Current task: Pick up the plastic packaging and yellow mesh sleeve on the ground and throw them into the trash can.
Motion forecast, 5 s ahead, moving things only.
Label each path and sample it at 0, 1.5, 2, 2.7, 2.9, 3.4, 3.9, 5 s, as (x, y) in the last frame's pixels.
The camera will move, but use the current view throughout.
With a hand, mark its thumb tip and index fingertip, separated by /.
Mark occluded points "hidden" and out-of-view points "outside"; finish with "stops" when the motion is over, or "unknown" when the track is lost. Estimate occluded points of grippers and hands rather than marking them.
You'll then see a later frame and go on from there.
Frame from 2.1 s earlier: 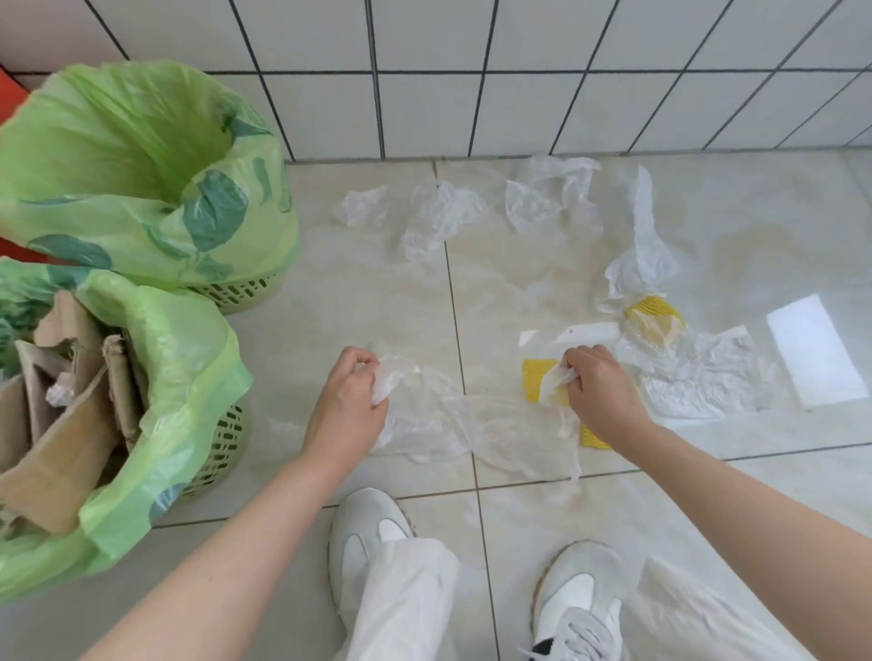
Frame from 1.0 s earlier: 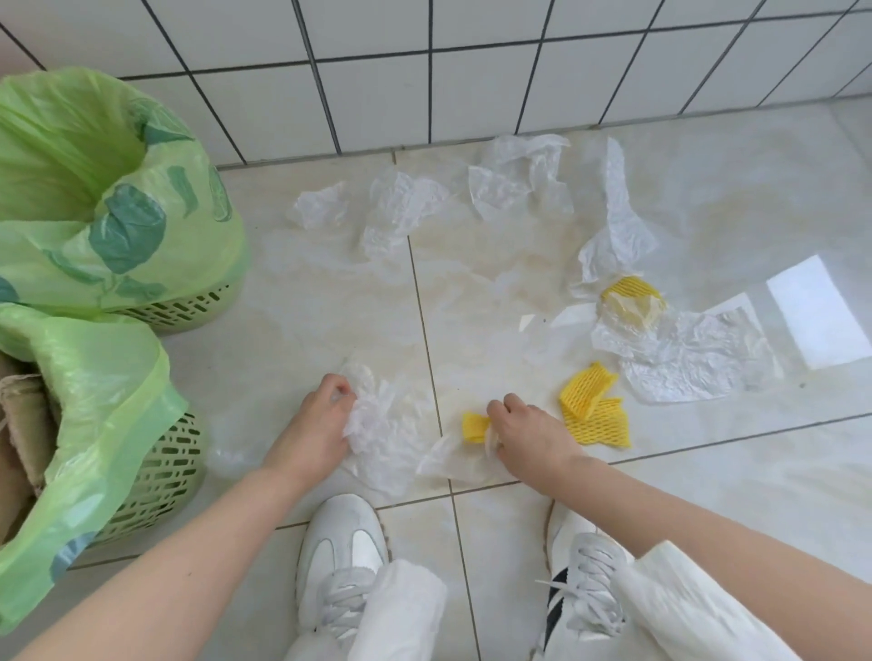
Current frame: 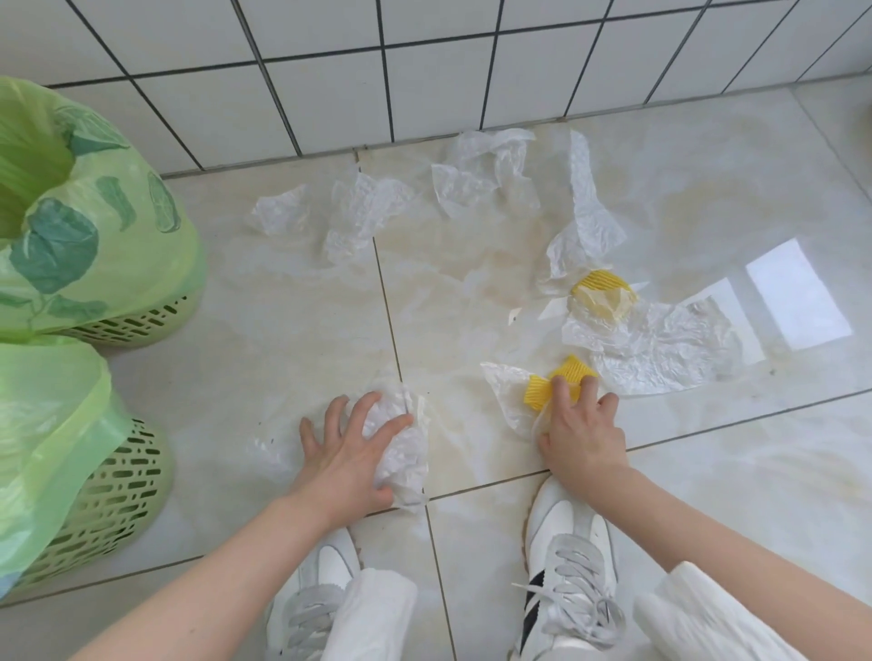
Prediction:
crumpled clear plastic bag: (392, 443) (6, 80) outside outside outside (23, 217) outside hidden
yellow mesh sleeves with plastic scrap: (559, 384) (225, 128) outside (6, 172) (11, 177) (33, 189) (33, 189) hidden
bunch of clear plastic wrappers: (362, 213) (362, 213) (362, 213) (362, 213) (362, 213) (362, 213) (362, 213) (400, 210)
left hand: (390, 484)/(410, 414) (63, 102)/(70, 90) outside outside (39, 215)/(6, 239) (36, 196)/(17, 167) (262, 159)/(274, 150) (385, 250)/(376, 223)
right hand: (555, 427)/(562, 383) (237, 165)/(251, 159) (72, 122)/outside (22, 189)/outside (22, 172)/outside (86, 110)/(60, 98) (419, 212)/(402, 207) (581, 349)/(592, 337)

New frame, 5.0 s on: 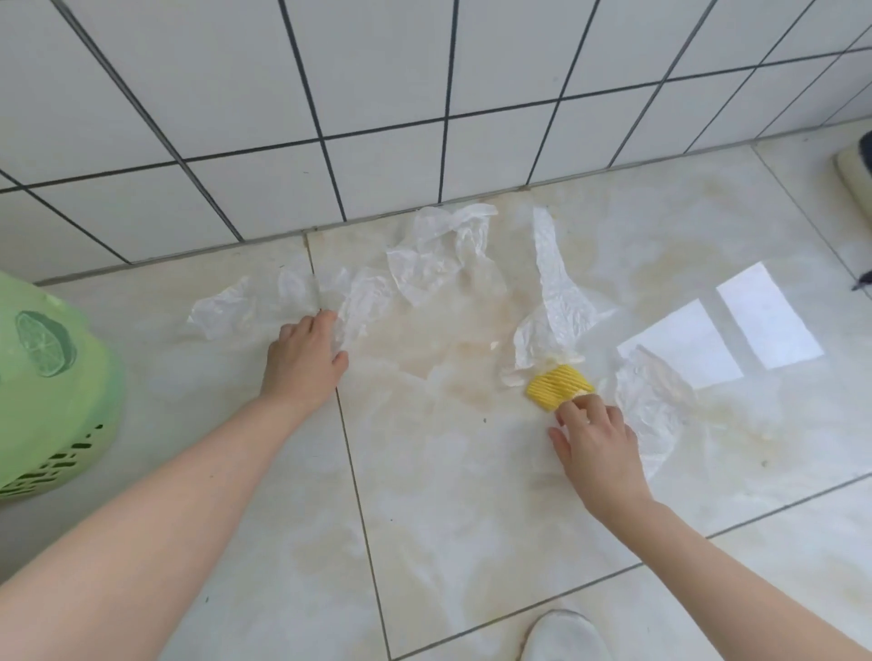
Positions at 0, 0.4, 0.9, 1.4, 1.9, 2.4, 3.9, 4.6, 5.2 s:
yellow mesh sleeve with clear plastic wrap: (560, 387) (496, 379) (483, 377) (479, 367) (492, 363) (554, 247) (548, 254) (442, 286) (363, 287)
bunch of clear plastic wrappers: (352, 305) (388, 366) (272, 299) (294, 306) (326, 318) (399, 259) (418, 281) (412, 305) (291, 336)
left hand: (338, 351)/(327, 319) (348, 363)/(362, 361) (255, 316)/(248, 322) (282, 342)/(267, 341) (311, 345)/(306, 295) (368, 278)/(352, 284) (396, 312)/(394, 265) (404, 306)/(404, 293) (256, 351)/(259, 346)
right hand: (559, 451)/(570, 439) (567, 391)/(567, 403) (483, 354)/(513, 316) (499, 395)/(495, 361) (504, 379)/(498, 351) (558, 269)/(580, 285) (551, 262)/(550, 268) (459, 296)/(460, 298) (389, 297)/(389, 300)

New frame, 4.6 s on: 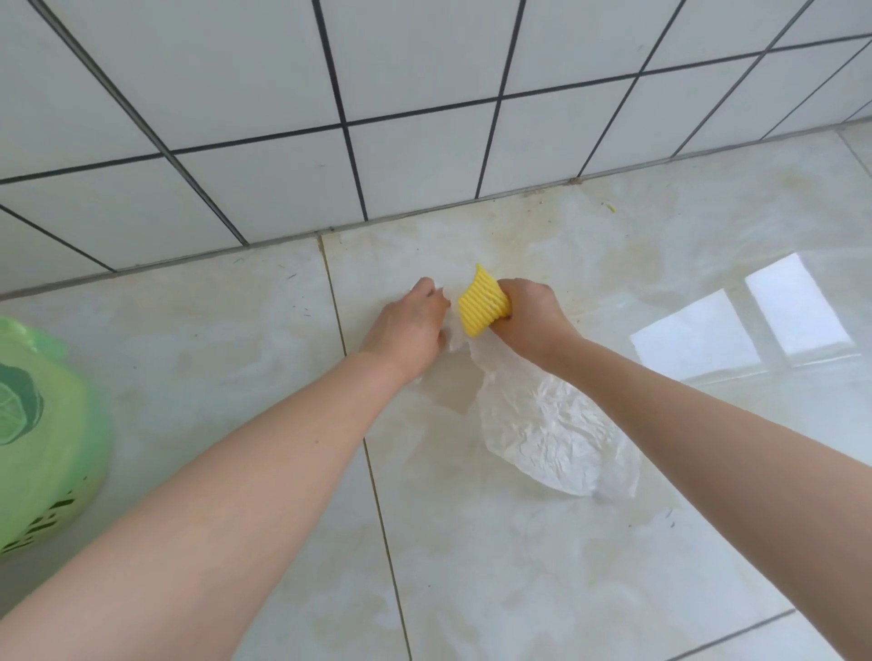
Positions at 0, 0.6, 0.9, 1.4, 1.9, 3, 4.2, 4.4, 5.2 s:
yellow mesh sleeve with clear plastic wrap: (482, 303) (401, 318) (156, 251) outside outside outside outside outside hidden
bunch of clear plastic wrappers: (450, 327) (308, 382) outside outside outside outside outside outside hidden
left hand: (439, 327)/(437, 310) (268, 393)/(271, 390) (15, 417)/outside outside outside outside outside outside unknown
right hand: (503, 315)/(504, 316) (431, 329)/(435, 339) (204, 292)/(200, 314) outside outside unknown

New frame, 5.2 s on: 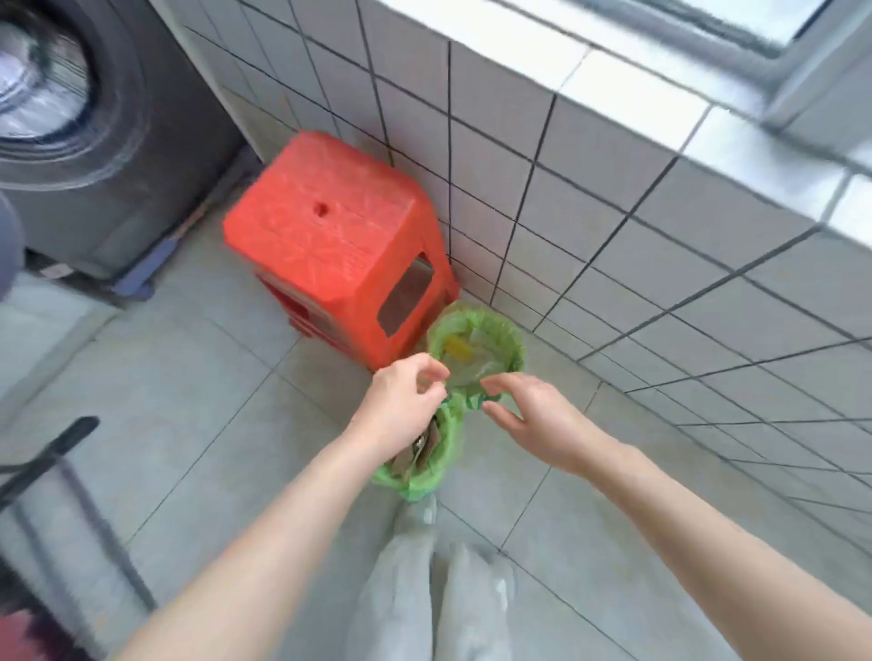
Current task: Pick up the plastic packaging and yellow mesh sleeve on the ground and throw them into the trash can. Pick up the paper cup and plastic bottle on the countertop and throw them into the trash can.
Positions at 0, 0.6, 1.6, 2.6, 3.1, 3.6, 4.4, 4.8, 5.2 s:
left hand: (440, 385)/(450, 379) outside unknown
right hand: (483, 403)/(483, 384) outside/(272, 605) unknown

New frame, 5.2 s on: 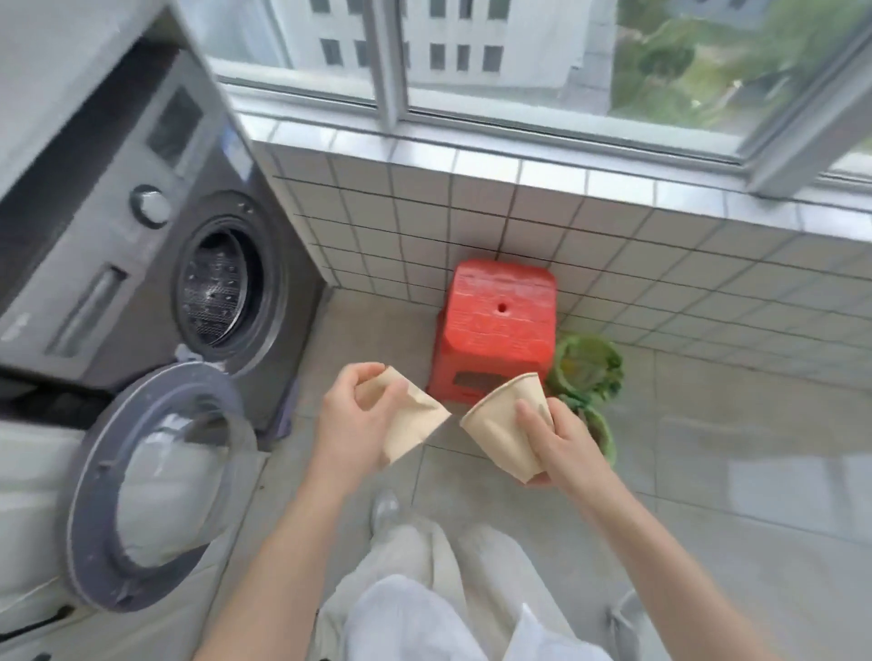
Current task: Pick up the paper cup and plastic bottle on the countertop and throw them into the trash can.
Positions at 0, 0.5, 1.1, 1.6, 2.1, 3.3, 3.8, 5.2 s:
crushed brown paper cup: (405, 414) (570, 408) (560, 425) (563, 425) (559, 422) (549, 424) stops
crushed brown paper cup: (510, 427) (649, 443) (598, 452) (582, 456) (573, 446) hidden hidden hidden
left hand: (403, 378)/(391, 367) (567, 384)/(560, 381) (568, 429)/(553, 414) (573, 436)/(560, 414) (573, 434)/(558, 411) (591, 397)/(599, 395) (414, 385)/(418, 378) outside
right hand: (519, 401)/(521, 422) (650, 441)/(656, 444) (603, 454)/(611, 455) (590, 458)/(598, 451) (577, 451)/(587, 442) (610, 403)/(608, 394) (465, 384)/(459, 373) outside

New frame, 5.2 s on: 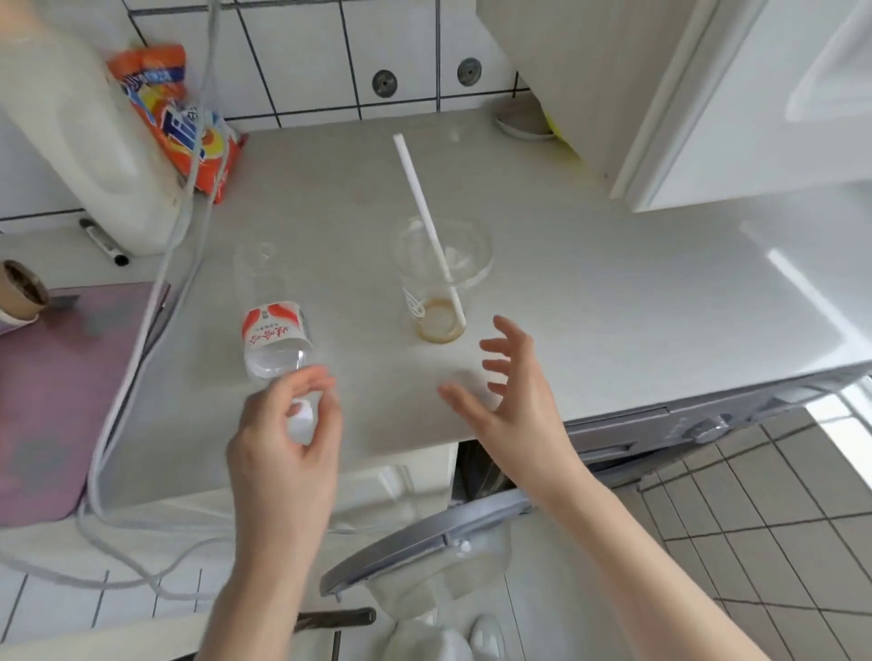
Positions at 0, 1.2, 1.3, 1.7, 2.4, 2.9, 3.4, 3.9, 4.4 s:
clear plastic bottle with red label: (274, 327) (387, 308) (449, 329) outside hidden hidden outside outside outside
clear plastic cup with straw: (440, 279) (530, 347) (589, 396) outside hidden hidden outside outside outside
left hand: (329, 392)/(329, 376) (420, 338)/(391, 256) (478, 360)/(453, 273) outside/(822, 570) unknown
right hand: (440, 385)/(490, 318) (473, 378)/(556, 321) (520, 420)/(616, 370) outside unknown

